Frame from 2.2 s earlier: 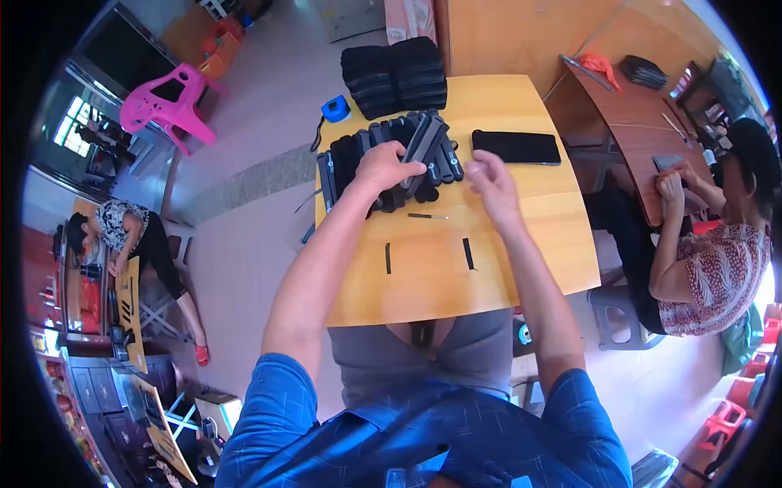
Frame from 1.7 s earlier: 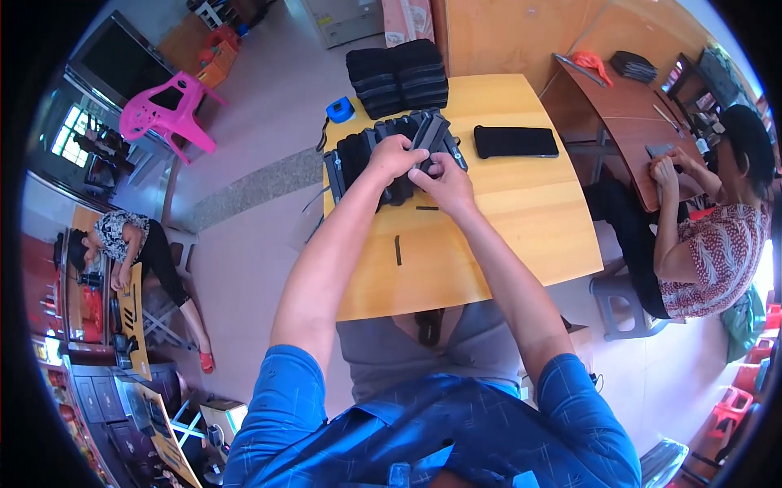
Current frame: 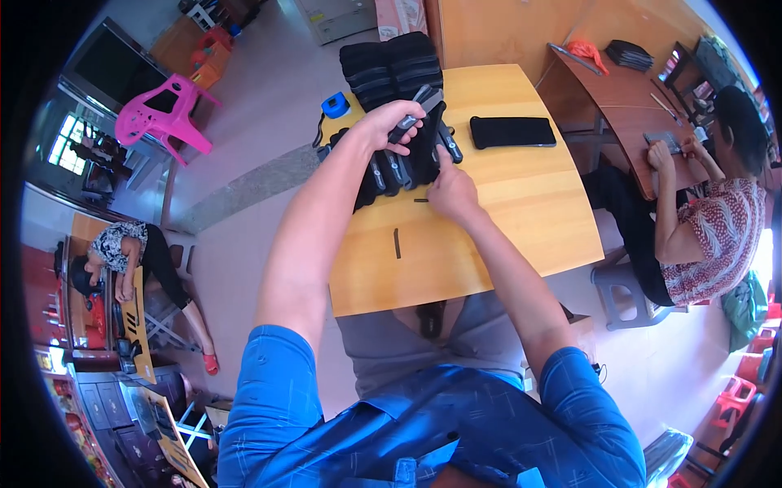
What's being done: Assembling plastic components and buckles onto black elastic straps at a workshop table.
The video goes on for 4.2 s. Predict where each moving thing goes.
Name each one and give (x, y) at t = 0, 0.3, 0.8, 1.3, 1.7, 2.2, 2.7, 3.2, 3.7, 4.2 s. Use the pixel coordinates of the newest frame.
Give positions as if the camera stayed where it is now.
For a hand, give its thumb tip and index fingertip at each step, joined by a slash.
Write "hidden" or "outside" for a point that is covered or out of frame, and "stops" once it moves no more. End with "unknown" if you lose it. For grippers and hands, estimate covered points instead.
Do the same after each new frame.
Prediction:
grey strap stack with logo: (407, 118) (408, 115) (394, 24) (354, 281) (327, 366) (298, 380) (331, 316) (350, 237) (356, 224) (338, 170)
black and grey strap stack: (422, 110) (422, 107) (414, 25) (371, 269) (369, 334) (544, 202) (517, 243) (495, 267) (478, 271) (478, 276)
left hand: (423, 113)/(420, 123) (425, 109)/(421, 119) (418, 52)/(406, 55) (378, 297)/(359, 287) (329, 348)/(327, 340) (260, 371)/(264, 363) (301, 319)/(304, 320) (329, 256)/(326, 250) (335, 244)/(327, 234) (315, 198)/(308, 188)
right hand: (436, 189)/(441, 150) (413, 168)/(416, 143) (411, 165)/(419, 138) (362, 261)/(358, 248) (359, 323)/(355, 315) (564, 185)/(551, 180) (520, 212)/(497, 202) (486, 253)/(474, 250) (472, 272)/(462, 256) (471, 280)/(462, 262)

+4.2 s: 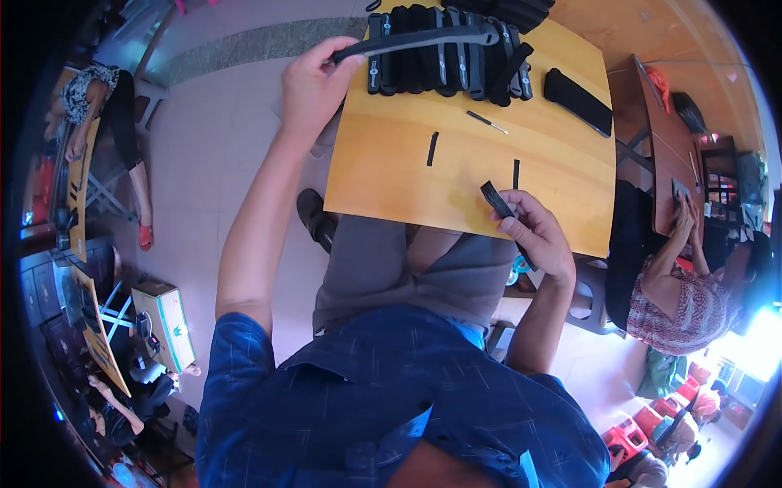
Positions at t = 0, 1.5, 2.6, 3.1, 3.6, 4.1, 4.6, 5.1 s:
grey strap stack with logo: (415, 39) (438, 43) stops
black and grey strap stack: (510, 223) (544, 225) (421, 226) (409, 222) (413, 210) (431, 199) (422, 207) (421, 206)
small metal pick tool: (486, 121) (449, 180) (353, 255) (345, 227) (348, 222) (343, 226) (352, 222) (374, 211)
left hand: (359, 60)/(355, 46) (434, 193)/(429, 187) (381, 254)/(378, 242) (374, 230)/(365, 211) (347, 224)/(346, 222) (345, 231)/(343, 230) (352, 224)/(350, 225) (373, 212)/(369, 211)
right hand: (502, 224)/(496, 200) (560, 218)/(555, 190) (487, 198)/(490, 180) (399, 228)/(395, 209) (395, 208)/(394, 196) (406, 205)/(409, 187) (404, 207)/(406, 198) (403, 209)/(402, 196)

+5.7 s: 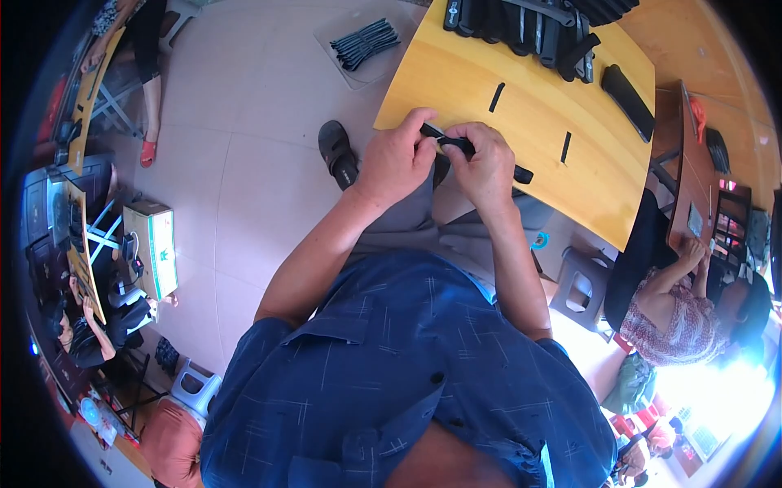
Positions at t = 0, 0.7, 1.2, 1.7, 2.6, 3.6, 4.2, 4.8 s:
black and grey strap stack: (475, 150) (474, 151) (471, 148) (471, 148) (469, 147) (512, 157) (538, 177) (530, 169)
small metal pick tool: (435, 140) (425, 131) (420, 131) (420, 128) (411, 127) (441, 163) (448, 166) (445, 181)
left hand: (429, 141)/(433, 124) (418, 133)/(423, 123) (413, 135)/(425, 123) (416, 131)/(427, 124) (405, 125)/(416, 123) (435, 152)/(450, 146) (447, 167)/(467, 156) (437, 169)/(452, 169)
right hand: (450, 147)/(455, 135) (448, 147)/(453, 136) (450, 148)/(453, 136) (450, 148)/(453, 137) (449, 146)/(450, 138) (454, 158)/(445, 154) (457, 167)/(457, 152) (449, 183)/(446, 165)

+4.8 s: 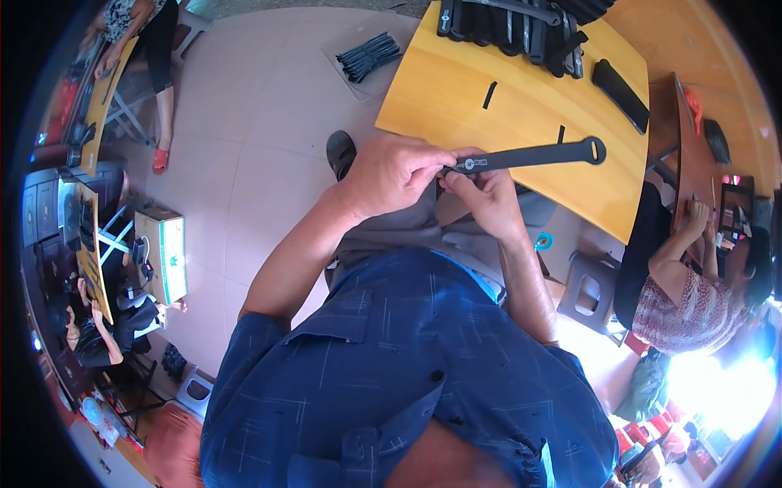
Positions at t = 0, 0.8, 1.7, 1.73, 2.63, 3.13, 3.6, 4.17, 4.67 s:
black and grey strap stack: (523, 156) (506, 150) (436, 171) (437, 169) (522, 268) (575, 216) (572, 223) (554, 195) (545, 186)
small metal pick tool: (442, 171) (459, 209) (451, 245) (453, 243) hidden hidden hidden (445, 45) (433, 34)
single black strap: hidden hidden hidden hidden (281, 142) (442, 32) (537, 86) (494, 68) (489, 64)
left hand: (434, 160)/(449, 159) (453, 219)/(438, 204) (442, 252)/(427, 249) (442, 248)/(428, 246) (210, 144)/(194, 150) (408, 37)/(369, 44) (510, 75)/(492, 79) (445, 58)/(432, 56) (439, 47)/(421, 43)
right hand: (447, 175)/(443, 159) (456, 207)/(442, 203) (449, 232)/(447, 258) (450, 228)/(446, 256) (554, 304)/(552, 314) (535, 233)/(511, 215) (530, 228)/(509, 206) (519, 194)/(495, 178) (509, 185)/(486, 172)

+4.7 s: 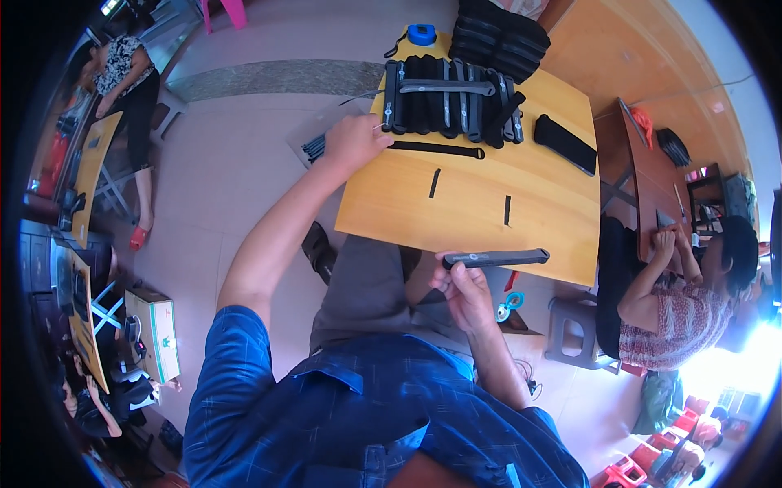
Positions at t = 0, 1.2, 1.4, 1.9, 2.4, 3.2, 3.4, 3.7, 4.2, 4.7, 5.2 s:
black and grey strap stack: (495, 259) (443, 215) (440, 222) (440, 230) (440, 230) (442, 232) (441, 232) (440, 231) (439, 230) (440, 230) (464, 247)
small metal pick tool: (381, 127) (374, 204) (373, 221) (390, 228) (396, 228) (392, 228) (388, 226) (386, 226) (381, 225) (384, 232) (412, 258)
left hand: (388, 139)/(372, 137) (393, 222)/(391, 213) (367, 223)/(370, 212) (384, 227)/(388, 217) (390, 230)/(395, 221) (384, 225)/(392, 218) (380, 224)/(390, 220) (378, 226)/(390, 225) (375, 226)/(388, 226) (378, 231)/(390, 228) (403, 258)/(419, 251)
right hand: (461, 265)/(439, 256) (409, 227)/(410, 215) (403, 228)/(407, 217) (404, 234)/(408, 222) (406, 236)/(408, 224) (404, 236)/(408, 226) (403, 236)/(407, 227) (404, 236)/(407, 228) (404, 236)/(406, 228) (412, 244)/(420, 231) (433, 253)/(420, 256)

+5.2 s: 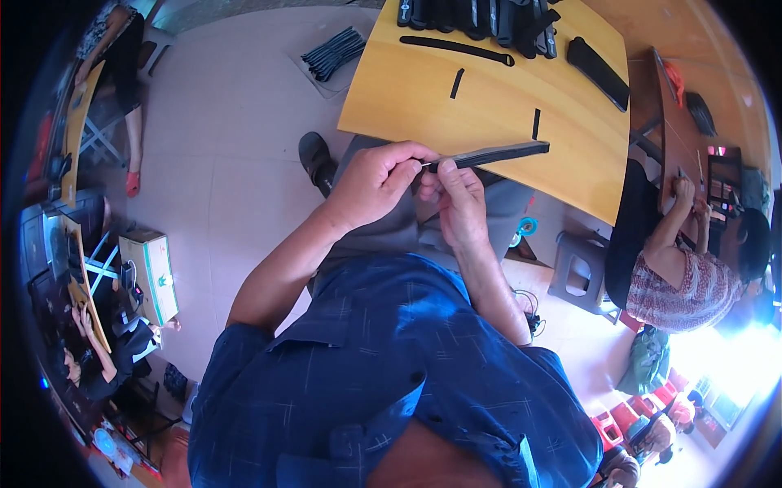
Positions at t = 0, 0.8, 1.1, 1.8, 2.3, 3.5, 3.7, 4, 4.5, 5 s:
black and grey strap stack: (485, 156) (480, 139) (487, 148) (461, 144) (415, 210) (504, 212) (504, 209) (518, 194) (505, 166) (463, 134)
small metal pick tool: (424, 165) hidden hidden hidden hidden (589, 94) (543, 77) (557, 81) hidden hidden
single black strap: hidden hidden hidden hidden (390, 223) (608, 118) (581, 107) (593, 113) stops
left hand: (413, 164)/(432, 158) (421, 188)/(430, 190) (423, 202)/(436, 201) (440, 263)/(428, 236) (342, 207)/(315, 203) (597, 107)/(576, 112) (552, 88)/(532, 89) (564, 95)/(544, 83) (456, 166)/(468, 147) (414, 134)/(423, 115)
right hand: (449, 161)/(432, 164) (437, 192)/(432, 198) (431, 218)/(432, 223) (444, 239)/(436, 238) (451, 275)/(434, 283) (444, 223)/(434, 203) (450, 219)/(441, 199) (460, 205)/(450, 186) (461, 157)/(432, 155) (431, 138)/(439, 118)

